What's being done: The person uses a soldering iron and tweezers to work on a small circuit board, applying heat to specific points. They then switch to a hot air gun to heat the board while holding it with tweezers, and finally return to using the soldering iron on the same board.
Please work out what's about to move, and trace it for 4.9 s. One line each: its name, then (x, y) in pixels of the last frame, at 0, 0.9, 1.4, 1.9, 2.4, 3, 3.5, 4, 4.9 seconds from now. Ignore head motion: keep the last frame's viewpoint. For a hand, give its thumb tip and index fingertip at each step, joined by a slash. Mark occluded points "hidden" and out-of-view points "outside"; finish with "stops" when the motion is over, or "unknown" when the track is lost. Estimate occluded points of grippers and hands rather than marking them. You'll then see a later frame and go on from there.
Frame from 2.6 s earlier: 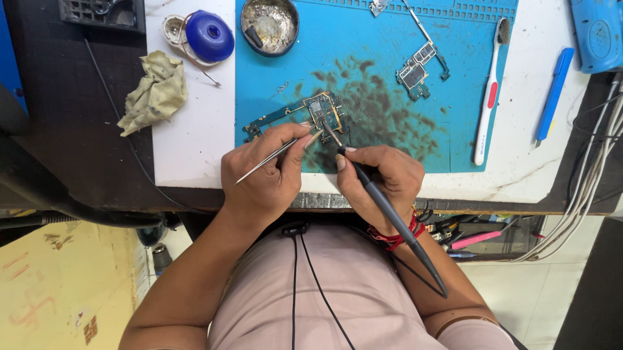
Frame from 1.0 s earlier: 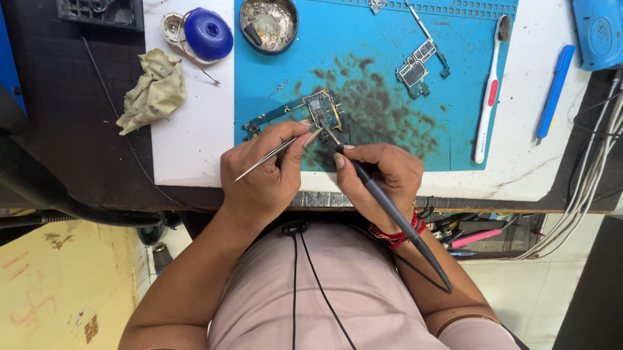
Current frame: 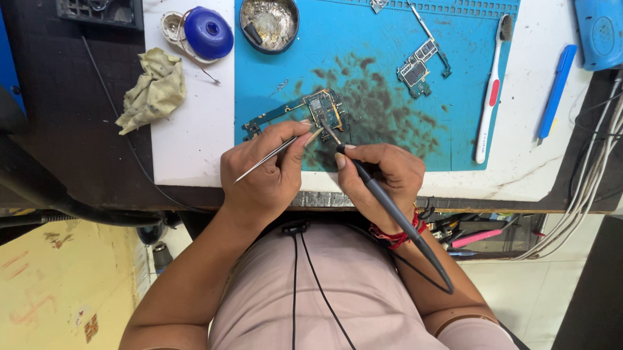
dark grey soldering iron: (384, 199) (360, 160) (371, 167) (391, 197) (393, 200) (390, 204) (384, 204) (384, 207) (380, 209)
metal tweezers: (277, 150) (260, 154) (260, 154) (267, 151) (271, 152) (270, 154) (272, 155) stops
green L-shaped circuit board with gold edge: (315, 106) (320, 112) (329, 119) stops
right hand: (343, 156)/(351, 151) (336, 152)/(334, 96) (334, 148)/(368, 105) (360, 158)/(370, 150) (351, 157)/(363, 154) (351, 162)/(361, 158) (346, 162)/(358, 161) (343, 163)/(356, 162) (341, 165)/(352, 162)

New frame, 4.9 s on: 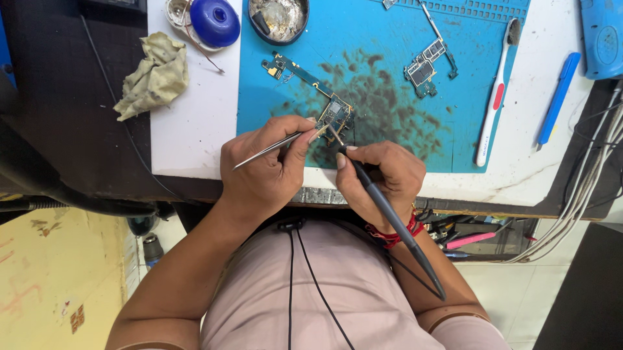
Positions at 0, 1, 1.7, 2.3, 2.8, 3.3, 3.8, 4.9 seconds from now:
dark grey soldering iron: (381, 202) (383, 201) (384, 202) (386, 200) (372, 168) (361, 159) (400, 184) (387, 200)
metal tweezers: (277, 145) (277, 146) (278, 146) (279, 144) (266, 145) (262, 157) (284, 162) (285, 151)
left hand: (313, 131)/(307, 124) (315, 131)/(306, 124) (315, 131)/(306, 124) (315, 131)/(306, 124) (306, 131)/(300, 122) (304, 136)/(295, 129) (321, 139)/(314, 130) (320, 135)/(314, 129)
right hand: (344, 156)/(355, 154) (346, 155)/(357, 154) (346, 155)/(357, 153) (346, 154)/(357, 153) (327, 143)/(371, 107) (335, 140)/(354, 93) (375, 150)/(380, 128) (351, 156)/(364, 157)

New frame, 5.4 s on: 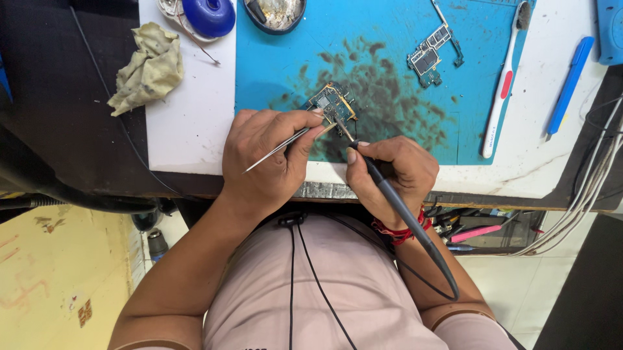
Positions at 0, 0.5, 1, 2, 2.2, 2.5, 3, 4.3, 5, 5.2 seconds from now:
dark grey soldering iron: (391, 195) (392, 195) (390, 197) (403, 162) (404, 188) (394, 194) (388, 195) stops
metal tweezers: (285, 144) (285, 142) (287, 142) (243, 153) (259, 127) (277, 134) (280, 133) stops
left hand: (321, 128)/(314, 121) (321, 128)/(315, 121) (322, 128)/(316, 121) (296, 144)/(291, 133) (307, 118)/(301, 111) (317, 121)/(308, 115) stops
right hand: (352, 150)/(365, 152) (353, 150)/(365, 150) (352, 152)/(365, 152) (382, 133)/(410, 96) (366, 141)/(379, 132) (355, 150)/(369, 151) (348, 150)/(362, 150) stops

